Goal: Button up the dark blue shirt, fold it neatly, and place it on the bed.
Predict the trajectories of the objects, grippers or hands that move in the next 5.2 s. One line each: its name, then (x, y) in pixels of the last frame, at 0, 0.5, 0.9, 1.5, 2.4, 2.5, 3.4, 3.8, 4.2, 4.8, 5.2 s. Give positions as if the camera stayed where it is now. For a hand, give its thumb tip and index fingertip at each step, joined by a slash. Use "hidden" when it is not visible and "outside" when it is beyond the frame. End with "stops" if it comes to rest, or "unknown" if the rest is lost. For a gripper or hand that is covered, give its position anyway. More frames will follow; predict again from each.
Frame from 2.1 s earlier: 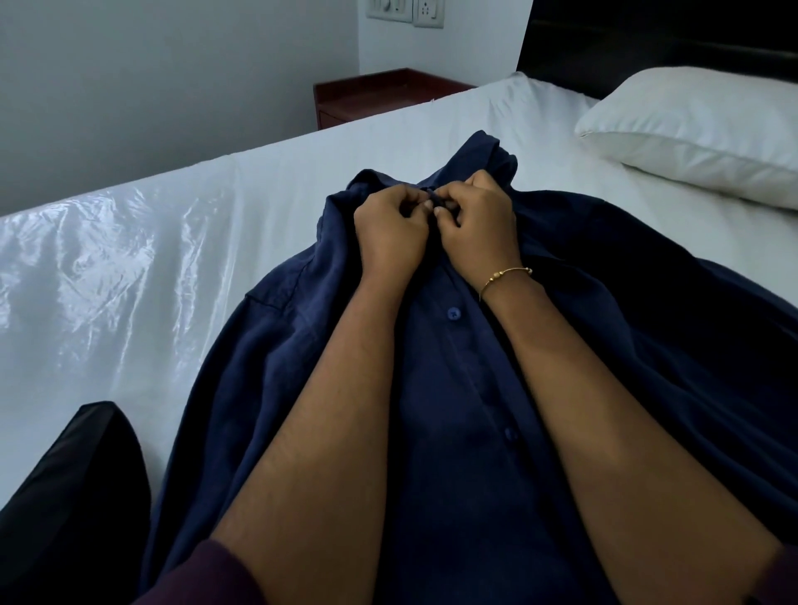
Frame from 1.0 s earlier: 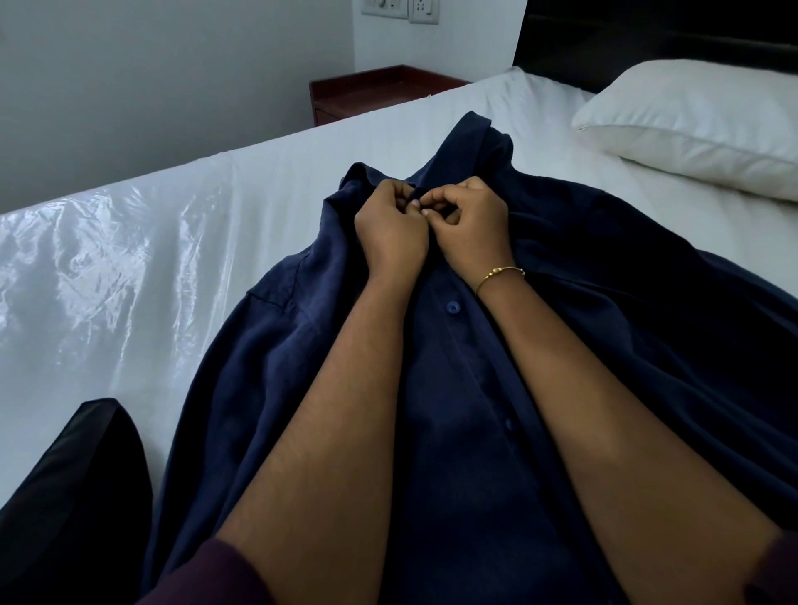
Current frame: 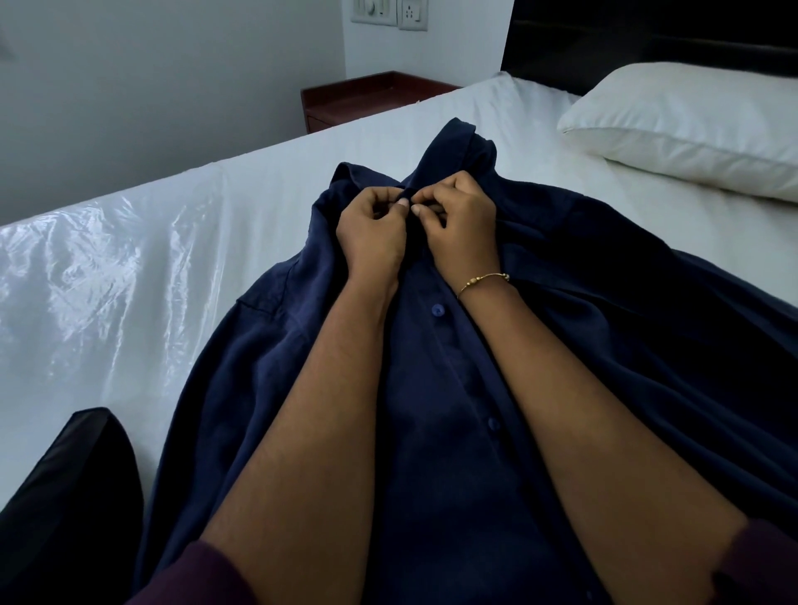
left hand: (401, 203)/(406, 195) (409, 200)/(394, 178) (395, 189)/(396, 172) (415, 230)/(399, 212) (411, 239)/(413, 231) (416, 236)/(406, 225) (425, 227)/(411, 227) (412, 239)/(383, 216) (394, 239)/(376, 219) (398, 233)/(380, 214) (395, 244)/(420, 227)
right hand: (419, 203)/(417, 201) (431, 189)/(425, 189) (417, 202)/(415, 178) (442, 237)/(436, 234) (427, 223)/(427, 201) (429, 227)/(429, 205) (433, 228)/(424, 210) (422, 230)/(427, 209) (430, 223)/(429, 210) (426, 233)/(423, 235) (442, 261)/(441, 248)

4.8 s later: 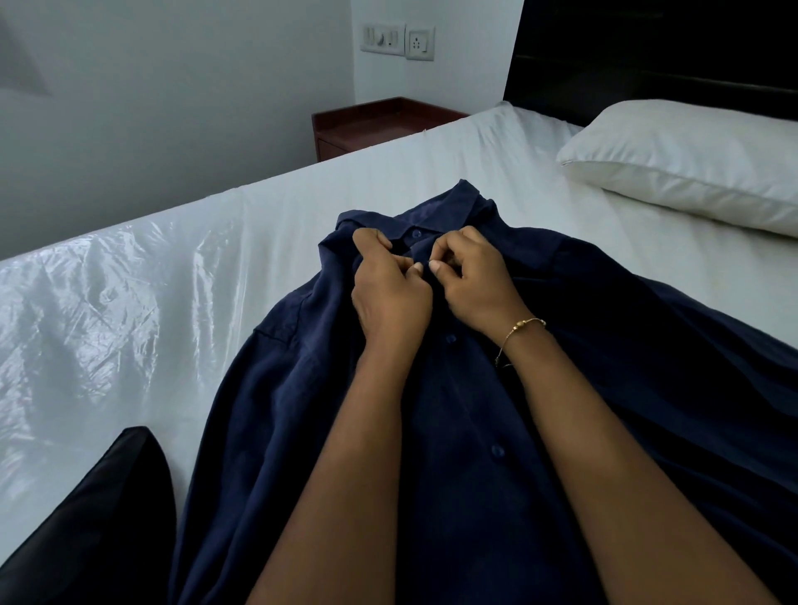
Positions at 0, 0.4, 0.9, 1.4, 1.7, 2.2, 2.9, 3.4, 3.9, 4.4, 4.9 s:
dark blue button-up shirt: (496, 450) (493, 452) (500, 462) (505, 468) (519, 478) (520, 482) stops
left hand: (407, 261)/(392, 244) (405, 270)/(428, 255) (443, 287)/(440, 276) (456, 342)/(455, 332) (494, 334)/(487, 337) (484, 341)/(485, 338) (482, 339)/(484, 338) (472, 334)/(472, 337) (468, 339)/(476, 337) (469, 334)/(481, 333) (473, 327)/(474, 348)
right hand: (433, 260)/(430, 263) (448, 287)/(447, 275) (493, 330)/(491, 329) (497, 300)/(491, 289) (482, 312)/(500, 296) (484, 317)/(509, 298) (477, 322)/(495, 307) (482, 336)/(495, 314) (476, 338)/(484, 314) (475, 336)/(494, 302) (472, 337)/(506, 308)

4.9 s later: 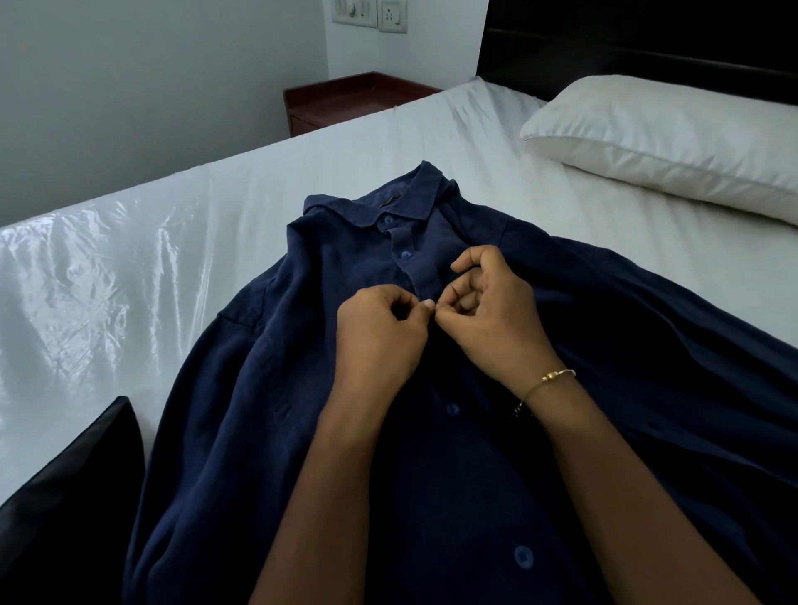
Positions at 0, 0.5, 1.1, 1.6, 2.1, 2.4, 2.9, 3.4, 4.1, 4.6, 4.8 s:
dark blue button-up shirt: (468, 430) (463, 428) (467, 428) (486, 476) (499, 454) (490, 438) (499, 463) (511, 484) (510, 493) stops
left hand: (428, 292)/(429, 312) (420, 287)/(432, 307) (417, 288)/(434, 282) (449, 304)/(444, 306) (441, 419)/(444, 427) (439, 380)/(443, 389) (462, 381)/(465, 369) (486, 390)/(497, 384) (476, 407)/(484, 405) (468, 409)/(476, 403) (468, 416)/(480, 407)
right hand: (427, 302)/(453, 273) (445, 288)/(469, 257) (429, 292)/(429, 284) (473, 347)/(471, 349) (531, 410)/(534, 373) (511, 434)/(512, 419) (518, 332)/(517, 304) (506, 390)/(515, 335) (508, 414)/(520, 365) (515, 419)/(526, 364) (506, 412)/(522, 375)

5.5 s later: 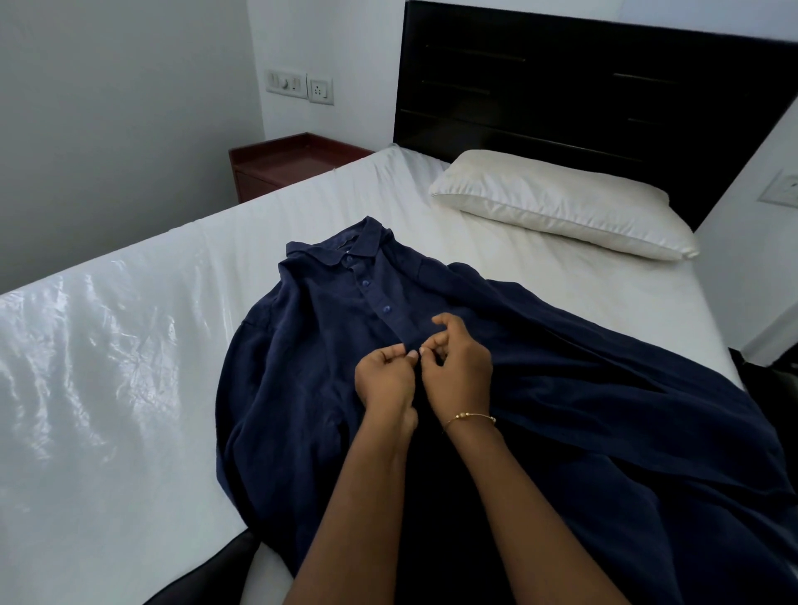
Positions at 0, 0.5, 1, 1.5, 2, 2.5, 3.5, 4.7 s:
dark blue button-up shirt: (429, 388) (428, 387) (454, 407) (458, 411) (461, 413) (458, 411) (461, 405) (470, 426)
left hand: (415, 358)/(410, 347) (403, 351)/(401, 341) (439, 413)/(444, 408) (425, 424)/(430, 421) (459, 401)/(474, 406) (468, 392)/(476, 393) (464, 394)/(462, 375) (520, 484)/(508, 475)
right hand: (427, 347)/(430, 318) (444, 370)/(432, 356) (484, 421)/(481, 391) (488, 384)/(484, 389) (477, 398)/(476, 382) (479, 399)/(480, 385) (481, 378)/(478, 385) (565, 535)/(555, 497)

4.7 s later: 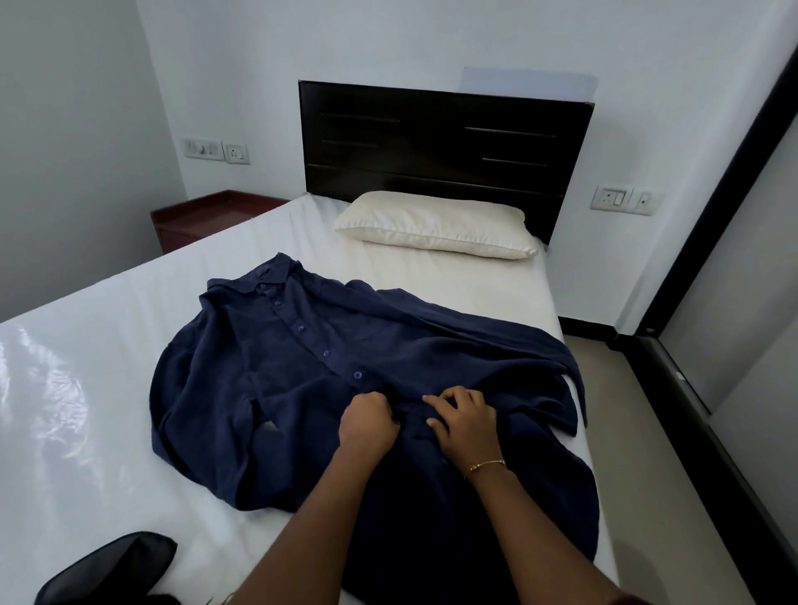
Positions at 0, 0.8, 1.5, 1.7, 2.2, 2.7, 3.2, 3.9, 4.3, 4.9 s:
dark blue button-up shirt: (355, 385) (360, 384) (355, 385) (353, 384) (353, 384) (355, 384) (352, 384) (360, 389) (367, 391) (372, 394)
left hand: (392, 417)/(386, 415) (403, 403)/(411, 397) (398, 392)/(403, 389) (397, 397)/(404, 395) (399, 385)/(405, 383) (395, 391)/(394, 380) (391, 387)/(396, 375) (416, 409)/(402, 404) (445, 443)/(437, 447) (454, 447)/(461, 441)
right hand: (427, 446)/(423, 425) (425, 349)/(415, 365) (422, 380)/(409, 380) (424, 380)/(409, 381) (418, 381)/(403, 380) (403, 379)/(399, 383) (399, 369)/(399, 377) (447, 445)/(451, 425) (464, 438)/(461, 441) (469, 440)/(472, 437)

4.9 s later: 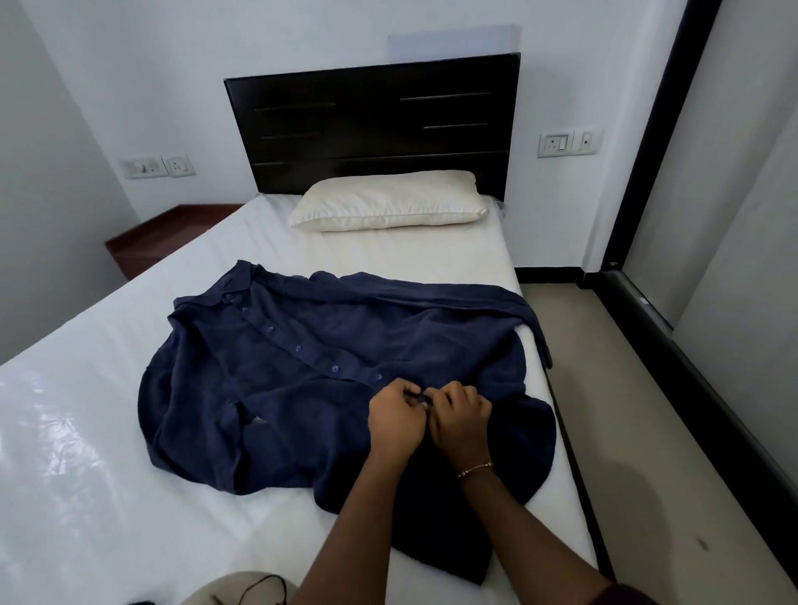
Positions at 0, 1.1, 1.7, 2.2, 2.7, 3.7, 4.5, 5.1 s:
dark blue button-up shirt: (337, 373) (331, 380) (331, 381) (331, 381) (329, 382) (330, 380) (353, 388) (345, 372)
left hand: (419, 404)/(423, 398) (432, 420)/(441, 409) (430, 427)/(430, 420) (427, 422)/(428, 420) (432, 427)/(431, 426) (429, 420)/(408, 407) (391, 367)/(374, 383) (159, 367)/(139, 379)
right hand: (431, 396)/(433, 392) (450, 409)/(445, 400) (442, 413)/(440, 409) (447, 419)/(439, 412) (450, 413)/(438, 416) (442, 417)/(438, 420) (416, 414)/(425, 392) (277, 366)/(271, 357)

